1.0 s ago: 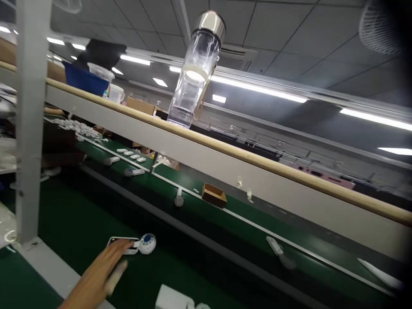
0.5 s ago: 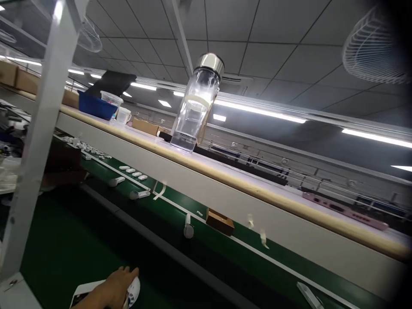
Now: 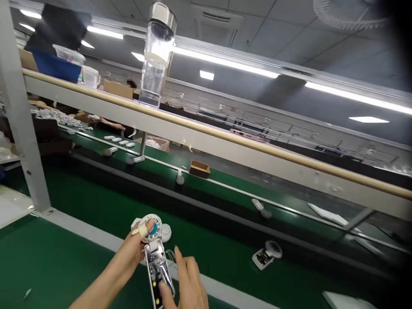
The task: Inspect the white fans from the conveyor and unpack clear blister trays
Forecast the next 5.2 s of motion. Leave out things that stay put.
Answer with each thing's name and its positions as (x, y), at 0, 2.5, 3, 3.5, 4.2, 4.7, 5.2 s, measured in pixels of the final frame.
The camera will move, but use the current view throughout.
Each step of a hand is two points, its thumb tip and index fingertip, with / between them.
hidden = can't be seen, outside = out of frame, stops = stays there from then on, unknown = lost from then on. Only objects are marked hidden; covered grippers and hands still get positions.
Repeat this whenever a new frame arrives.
white handheld fan: (155, 255) hidden (210, 260) stops
white handheld fan: (164, 233) (164, 233) (104, 198) (123, 233) outside outside outside

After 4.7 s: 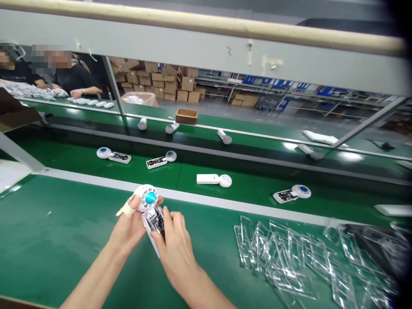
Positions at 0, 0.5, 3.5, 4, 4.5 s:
white handheld fan: (151, 215) (143, 205) (193, 169) stops
white handheld fan: (161, 160) (161, 160) hidden (249, 221) (241, 223)
clear plastic cover: (156, 225) (155, 215) hidden hidden hidden
clear plastic cover: hidden hidden (252, 249) (211, 223) (208, 225)
left hand: (142, 193)/(148, 191) (153, 201)/(157, 196) unknown
right hand: (158, 231)/(163, 207) (158, 229)/(159, 200) (255, 244)/(245, 228) (209, 232)/(217, 204) (208, 238)/(209, 207)

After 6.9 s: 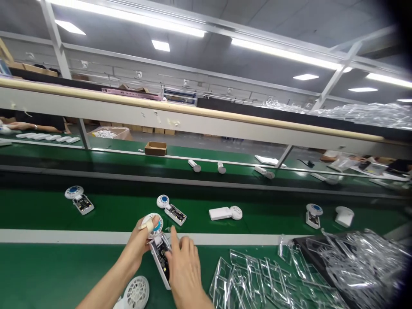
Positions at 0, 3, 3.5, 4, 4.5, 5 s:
white handheld fan: (132, 295) (131, 260) (145, 252) (172, 257) (199, 211) (196, 198)
white handheld fan: (158, 246) (71, 211) stops
white handheld fan: (225, 213) (225, 213) (225, 213) (225, 213) (153, 206) (143, 199)
clear plastic cover: hidden (217, 272) (217, 272) (217, 272) (217, 272) (197, 257)
left hand: (158, 216)/(156, 218) (119, 238)/(137, 234) (146, 248)/(146, 233) unknown
right hand: (173, 253)/(172, 227) (131, 278)/(141, 247) (137, 282)/(153, 244) (194, 239)/(179, 261) (201, 213)/(203, 217) unknown

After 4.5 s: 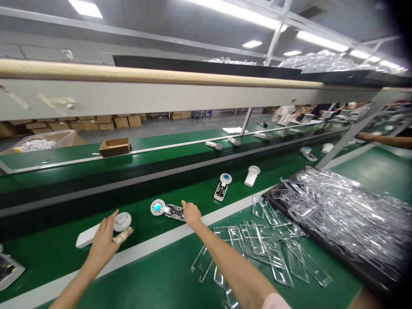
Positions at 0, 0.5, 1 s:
white handheld fan: (169, 210) (155, 203) (155, 203)
white handheld fan: (105, 230) (94, 225) (98, 290)
clear plastic cover: (202, 260) (175, 262) (134, 265)
left hand: (130, 229)/(119, 214) (116, 220)/(113, 208) (70, 258)/(88, 248)

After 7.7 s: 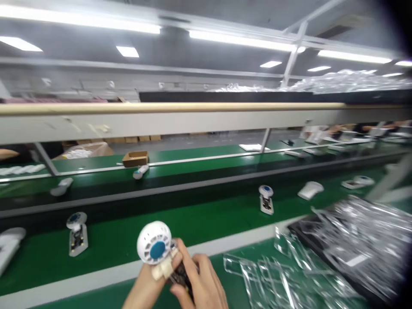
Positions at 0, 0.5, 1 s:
white handheld fan: (165, 257) (149, 235) (140, 224)

